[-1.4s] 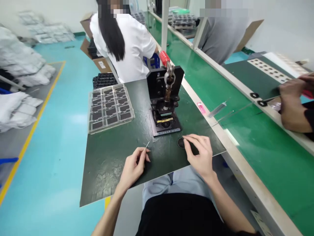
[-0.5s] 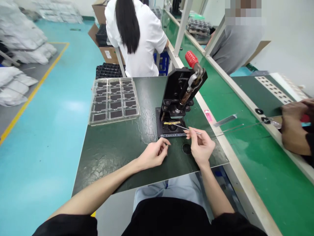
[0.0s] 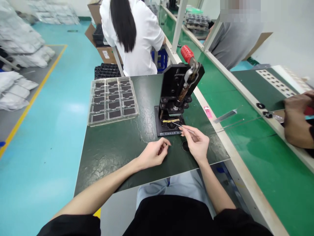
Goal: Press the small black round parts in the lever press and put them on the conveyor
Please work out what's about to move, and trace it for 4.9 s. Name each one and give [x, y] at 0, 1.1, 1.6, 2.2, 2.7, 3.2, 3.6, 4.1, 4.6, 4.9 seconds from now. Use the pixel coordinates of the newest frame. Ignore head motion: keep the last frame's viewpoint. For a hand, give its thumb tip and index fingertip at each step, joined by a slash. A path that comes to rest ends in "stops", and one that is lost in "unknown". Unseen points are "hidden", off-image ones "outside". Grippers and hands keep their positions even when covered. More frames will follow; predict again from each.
thin metal rod: [184, 128] [207, 145] [203, 146] [203, 144] [198, 142] [205, 138] [208, 142] [205, 143] stops
left hand: [168, 148]/[170, 147] [186, 153]/[186, 142] stops
right hand: [183, 129]/[181, 126] [196, 144]/[194, 149] [195, 144]/[193, 148] [195, 144]/[193, 148] [190, 144]/[191, 150] [208, 142]/[205, 130] [205, 145]/[229, 134] [200, 143]/[196, 144] [195, 146]/[193, 149] [195, 147]/[193, 149]

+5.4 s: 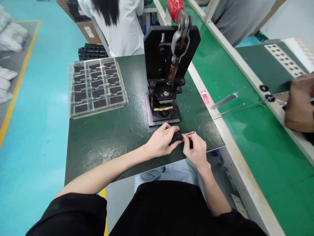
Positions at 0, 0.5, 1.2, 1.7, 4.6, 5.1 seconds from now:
thin metal rod: [189, 134] [216, 128] [202, 136] [206, 133] outside [170, 109]
small black round part: [177, 137] [177, 136] [185, 145] [185, 147] [257, 80] [257, 80]
red-handled press lever: [175, 9] [175, 9] [175, 9] [175, 9] [176, 15] [173, 6]
left hand: [181, 142]/[180, 131] [183, 143]/[178, 131] [180, 147]/[185, 136] [184, 155]/[197, 145] [170, 123]/[156, 97] [165, 121]/[154, 97]
right hand: [185, 136]/[183, 142] [208, 128]/[202, 128] [198, 128]/[194, 127] [201, 125]/[197, 123] outside/[188, 33] [159, 113]/[171, 110]

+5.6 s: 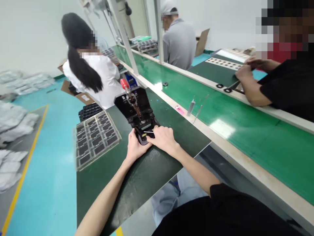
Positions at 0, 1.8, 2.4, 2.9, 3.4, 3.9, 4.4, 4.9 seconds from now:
thin metal rod: [149, 132] [181, 86] [183, 97] [179, 116] [172, 149] [178, 140] [162, 133] [163, 136]
small black round part: [165, 85] [165, 85] [184, 93] [199, 131] [146, 152] [141, 153] [144, 157] [145, 156]
left hand: [152, 141]/[138, 127] [153, 141]/[138, 132] [154, 141]/[139, 130] [157, 149]/[151, 143] [164, 149]/[166, 149] [164, 147]/[164, 143] [166, 153]/[168, 148] [166, 153]/[168, 149]
right hand: [148, 136]/[155, 133] [182, 88]/[180, 86] [184, 99]/[185, 98] [218, 131]/[220, 141] [165, 150]/[166, 150] [175, 144]/[173, 146] [164, 134]/[159, 133] [164, 139]/[156, 137]

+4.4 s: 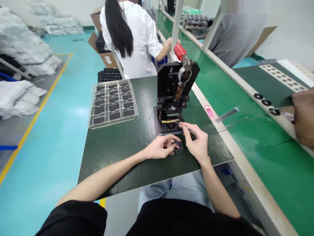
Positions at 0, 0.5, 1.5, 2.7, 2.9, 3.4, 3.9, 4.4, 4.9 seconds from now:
thin metal rod: [184, 126] [182, 129] [182, 131] [208, 143] [209, 146] [193, 140] [191, 142] [186, 141] [188, 141]
left hand: [178, 147]/[181, 142] [177, 147]/[180, 143] [177, 147]/[180, 144] [176, 146]/[179, 142] [182, 153]/[179, 141] [182, 156]/[180, 141] [183, 157]/[178, 141] [182, 156]/[177, 142] [184, 158]/[177, 141]
right hand: [185, 128]/[179, 125] [182, 133]/[175, 127] [181, 133]/[174, 128] [203, 146]/[201, 148] [202, 147]/[197, 146] [182, 143]/[181, 145] [183, 143]/[180, 146] [183, 142]/[182, 145] [193, 144]/[186, 134]

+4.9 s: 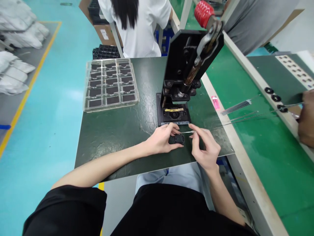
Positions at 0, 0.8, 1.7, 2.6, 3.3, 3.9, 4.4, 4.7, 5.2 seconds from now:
thin metal rod: [191, 132] [185, 133] [225, 134] [190, 132] [216, 133] [216, 131] [216, 130] [216, 130] [244, 113]
small black round part: [179, 139] [176, 139] [179, 139] [179, 139] [178, 138] [173, 114] stops
left hand: [184, 148]/[179, 131] [181, 145]/[178, 132] [183, 148]/[178, 133] [183, 148]/[179, 131] [183, 148]/[177, 130] [176, 119]/[168, 106] [177, 120]/[169, 107] [177, 120]/[170, 108] [175, 123]/[160, 101]
right hand: [195, 135]/[189, 125] [182, 137]/[182, 127] [213, 132]/[212, 130] [186, 135]/[185, 138] [210, 132]/[208, 136] [215, 129]/[213, 132] [214, 129]/[211, 132] [214, 128]/[209, 131] [241, 104]/[230, 105]

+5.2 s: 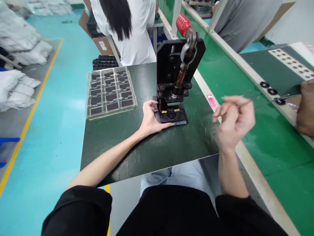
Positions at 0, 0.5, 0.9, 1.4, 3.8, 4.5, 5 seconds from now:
thin metal rod: [235, 109] [226, 79] [218, 50] [207, 11] [232, 158] hidden hidden
small black round part: [172, 115] [172, 115] [172, 115] [172, 115] [226, 148] [267, 122] [290, 107]
red-handled press lever: [184, 26] [194, 14] [195, 89] [185, 27] [175, 22] stops
right hand: [230, 101]/[221, 102] [212, 21]/[199, 29] [181, 97]/[188, 88] [192, 9]/[199, 43] [221, 149]/[224, 146] unknown

